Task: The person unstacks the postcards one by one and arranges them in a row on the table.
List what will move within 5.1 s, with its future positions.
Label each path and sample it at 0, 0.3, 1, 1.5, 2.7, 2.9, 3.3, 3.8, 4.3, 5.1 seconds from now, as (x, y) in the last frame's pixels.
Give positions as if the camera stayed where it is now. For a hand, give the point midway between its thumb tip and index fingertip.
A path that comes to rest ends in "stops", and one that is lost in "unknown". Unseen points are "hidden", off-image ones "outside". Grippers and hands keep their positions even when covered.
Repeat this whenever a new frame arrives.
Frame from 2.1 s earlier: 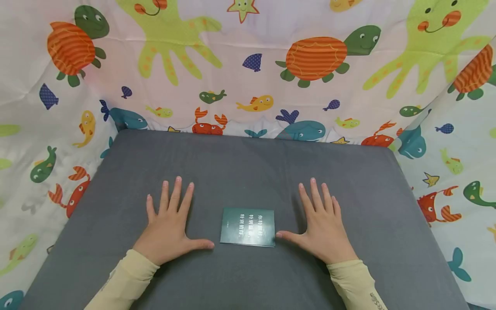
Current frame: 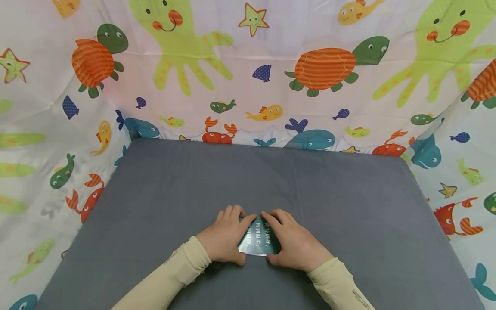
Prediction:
dark green postcard with three columns of white text: (257, 236) (256, 236) (256, 236) (257, 236) (179, 180) (169, 181) (165, 179) stops
white postcard with red text: hidden hidden hidden hidden (238, 241) (238, 241) (238, 241) (238, 241) (247, 237) (251, 238)
left hand: (252, 234) (253, 234) (255, 233) (255, 232) (184, 176) (173, 176) (170, 175) (177, 169) (247, 226) (247, 232)
right hand: (265, 232) (265, 233) (267, 232) (267, 232) (197, 179) (186, 179) (182, 178) (210, 178) (257, 229) (260, 237)

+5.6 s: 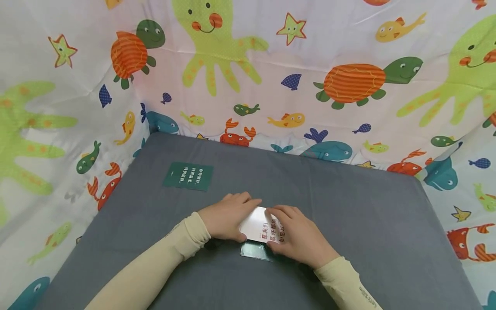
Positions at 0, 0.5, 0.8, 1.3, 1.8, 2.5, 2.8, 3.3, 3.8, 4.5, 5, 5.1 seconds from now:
white postcard with red text: (261, 225) (238, 188) (232, 183) (231, 181) (235, 181) stops
teal postcard with large white characters: (259, 251) (259, 251) (259, 251) (259, 251) (259, 251) (278, 245) (278, 244) (281, 233) (282, 195) (282, 187) (286, 186) (286, 186)
left hand: (256, 219) (235, 185) (229, 179) (226, 178) (241, 193) (261, 239) (262, 237) (265, 224) (270, 191) (270, 185) (272, 188) (273, 194)
right hand: (269, 227) (248, 190) (242, 184) (241, 183) (255, 191) (276, 241) (275, 241) (278, 230) (282, 194) (282, 187) (284, 191) (285, 197)

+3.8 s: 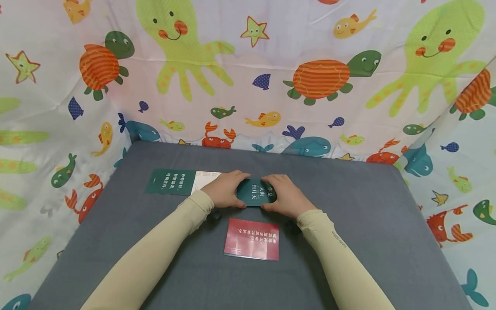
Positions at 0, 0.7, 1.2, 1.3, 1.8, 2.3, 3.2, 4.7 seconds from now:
teal postcard with large white characters: (254, 192) (256, 185) (262, 183) stops
red postcard: (252, 239) (252, 239) (252, 239) (252, 239) (251, 238) (251, 237) (252, 237) (306, 187)
left hand: (251, 190) (251, 184) (253, 187) (253, 193) (246, 237) (246, 235) (246, 235) (300, 186)
right hand: (263, 192) (264, 186) (265, 189) (265, 195) (257, 237) (257, 239) (257, 238) (310, 187)

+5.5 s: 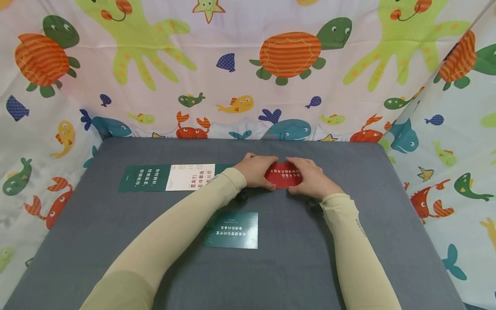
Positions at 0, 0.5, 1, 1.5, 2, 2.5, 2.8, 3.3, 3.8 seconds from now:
teal postcard with two lines of small white text: (232, 230) (232, 230) (232, 230) (228, 228) (228, 228) (229, 228) (230, 228) (230, 228) (241, 215)
left hand: (279, 173) (245, 195) (223, 227) (222, 227) (222, 223) (222, 226) (224, 225) (225, 223) (237, 211)
right hand: (289, 173) (258, 198) (242, 229) (242, 227) (241, 226) (240, 227) (240, 228) (239, 228) (251, 217)

